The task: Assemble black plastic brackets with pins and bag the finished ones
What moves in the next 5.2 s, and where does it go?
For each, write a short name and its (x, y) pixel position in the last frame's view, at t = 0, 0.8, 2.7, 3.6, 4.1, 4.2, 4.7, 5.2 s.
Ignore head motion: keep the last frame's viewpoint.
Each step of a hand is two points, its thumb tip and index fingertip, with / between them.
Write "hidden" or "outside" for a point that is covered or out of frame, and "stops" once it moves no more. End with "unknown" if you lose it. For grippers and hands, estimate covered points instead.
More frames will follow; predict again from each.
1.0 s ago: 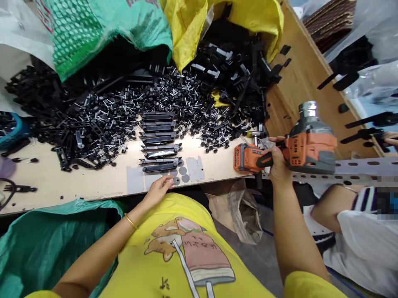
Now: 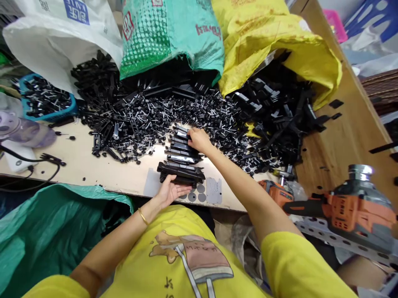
bunch of assembled black brackets: (182, 156) (186, 171) hidden hidden hidden hidden hidden hidden
black plastic bracket body: hidden hidden hidden (193, 173) (189, 164) (190, 166) (194, 166) (195, 171)
short black ball-end link: hidden hidden hidden (168, 152) (182, 167) (181, 167) (187, 165) (187, 168)
left hand: (177, 177)/(189, 181) (172, 174)/(179, 176) unknown
right hand: (191, 139)/(189, 135) (187, 161)/(188, 157) (162, 104)/(158, 94) (203, 166)/(198, 159) (188, 170)/(189, 158) (191, 172)/(189, 160) (194, 173)/(191, 158) (194, 176)/(191, 163)

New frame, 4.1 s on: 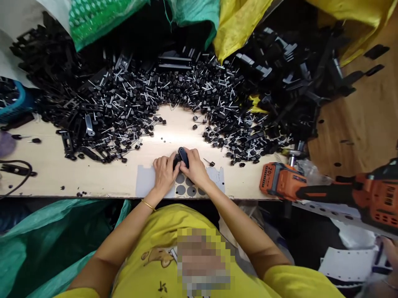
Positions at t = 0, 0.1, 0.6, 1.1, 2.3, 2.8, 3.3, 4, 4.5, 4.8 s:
black plastic bracket body: (183, 156) (185, 159) (189, 159) (191, 164) (192, 168) (192, 168) (191, 168) stops
short black ball-end link: (175, 161) (174, 161) (181, 158) (182, 161) (183, 165) (184, 165) hidden hidden hidden hidden
left hand: (178, 165)/(175, 154) (177, 164)/(176, 154) (181, 162)/(180, 154) (181, 165)/(181, 157) (181, 170)/(182, 160) (182, 169)/(184, 160) (183, 165)/(186, 158) (186, 164)/(190, 155) (186, 165)/(188, 156) (184, 166)/(186, 155)
right hand: (183, 164)/(182, 149) (186, 166)/(183, 151) (189, 166)/(185, 150) (191, 170)/(186, 155) (192, 174)/(187, 158) (192, 174)/(187, 160) (192, 174)/(187, 159) (191, 173)/(189, 155) (190, 172)/(187, 157) (189, 172)/(185, 157)

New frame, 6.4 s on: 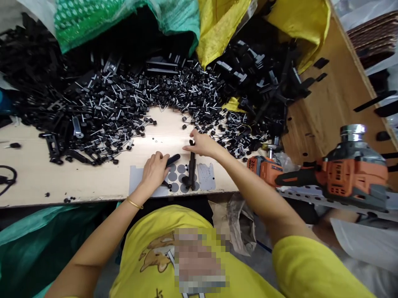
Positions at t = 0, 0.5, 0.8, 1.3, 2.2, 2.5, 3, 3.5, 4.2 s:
black plastic bracket body: (172, 160) (172, 163) (175, 173) (174, 177) (184, 185) (184, 183) (174, 164) stops
short black ball-end link: (164, 183) (176, 190) (179, 196) (184, 206) (186, 219) (182, 216) (160, 183) stops
long black forked bracket arm: (192, 168) (205, 151) (199, 143) (196, 152) (204, 157) (207, 164) (200, 167) (197, 160) (191, 166)
left hand: (167, 167)/(168, 158) (173, 170)/(173, 159) (180, 177)/(179, 169) (178, 182)/(178, 173) (182, 192)/(185, 181) (179, 190)/(183, 178) (172, 167)/(179, 159) (176, 168)/(176, 161) (176, 169)/(174, 162)
right hand: (188, 147)/(194, 141) (189, 158)/(194, 161) (183, 149)/(193, 159) (184, 151)/(179, 165) (188, 165)/(189, 176) (190, 165)/(188, 173) (189, 176)/(191, 168) (180, 170)/(180, 160) (194, 155)/(192, 150)

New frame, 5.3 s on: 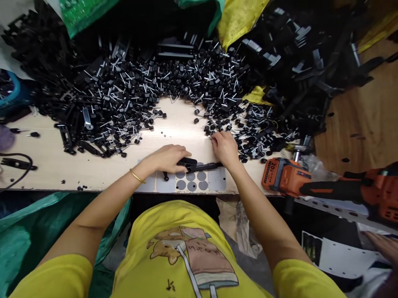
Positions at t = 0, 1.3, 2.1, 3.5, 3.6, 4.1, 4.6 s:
black plastic bracket body: (185, 162) (177, 158) (179, 158) (169, 159) (169, 159) (169, 156) (168, 159)
short black ball-end link: (165, 175) (164, 169) (165, 169) (169, 165) (170, 164) (169, 166) (168, 168)
long black forked bracket arm: (208, 166) (212, 167) (214, 167) (210, 172) (212, 173) (211, 172) (209, 175)
left hand: (185, 164)/(188, 153) (161, 153)/(161, 149) (163, 156)/(161, 153) (173, 168)/(162, 153) (173, 170)/(164, 152) (173, 168)/(164, 152) (165, 163)/(162, 152)
right hand: (214, 140)/(212, 140) (194, 165)/(187, 149) (197, 170)/(199, 155) (179, 160)/(165, 148) (180, 160)/(165, 149) (181, 158)/(166, 149) (179, 163)/(166, 152)

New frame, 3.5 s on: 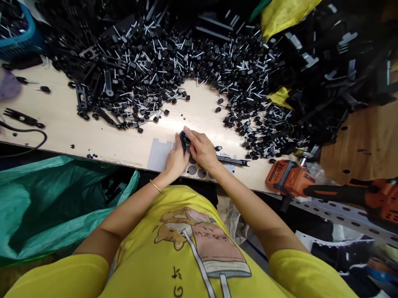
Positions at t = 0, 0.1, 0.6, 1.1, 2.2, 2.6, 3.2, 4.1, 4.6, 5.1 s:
black plastic bracket body: (184, 141) (185, 141) (184, 138) (185, 140) (195, 165) (193, 166) (195, 171) (200, 157) (196, 160) (181, 200)
short black ball-end link: (183, 147) (184, 146) (183, 148) (183, 149) hidden hidden (209, 200) hidden hidden hidden
long black forked bracket arm: (225, 160) (227, 161) (225, 160) (225, 161) (233, 143) (228, 140) (227, 144) (235, 142) (214, 158) (202, 196)
left hand: (186, 151)/(176, 134) (186, 153)/(179, 134) (186, 151)/(178, 133) (181, 144)/(178, 132) (205, 174)/(200, 178) (199, 175)/(196, 179) (212, 183)/(205, 176) (210, 188)/(210, 151) (198, 169)/(206, 149) (202, 214)/(200, 196)
right hand: (195, 144)/(184, 128) (195, 144)/(184, 129) (196, 143)/(183, 130) (195, 146)/(185, 133) (233, 143)/(222, 156) (224, 142)/(218, 157) (221, 146)/(220, 160) (235, 136)/(225, 148) (229, 163)/(235, 155) (199, 205)/(206, 211)

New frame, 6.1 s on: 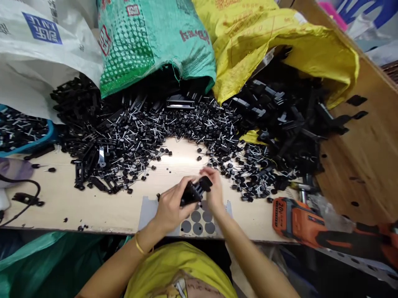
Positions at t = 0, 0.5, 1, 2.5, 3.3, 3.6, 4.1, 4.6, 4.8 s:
black plastic bracket body: (188, 194) (186, 165) (190, 167) stops
long black forked bracket arm: (200, 187) (190, 161) (194, 162) stops
black plastic bracket body: hidden (188, 101) (204, 217) (199, 202) (203, 204) stops
short glossy black link: (101, 156) (101, 156) (102, 157) (191, 200) (194, 199) (194, 200) (194, 198) stops
left hand: (196, 201)/(196, 179) (205, 180)/(206, 164) (106, 161)/(100, 160) (190, 202)/(189, 184) (195, 202)/(191, 190) (195, 203)/(192, 192) (195, 201)/(193, 190) (197, 198)/(193, 187) (195, 198)/(192, 187)
right hand: (211, 166)/(208, 163) (183, 107)/(180, 102) (198, 206)/(195, 209) (201, 212)/(196, 194) stops

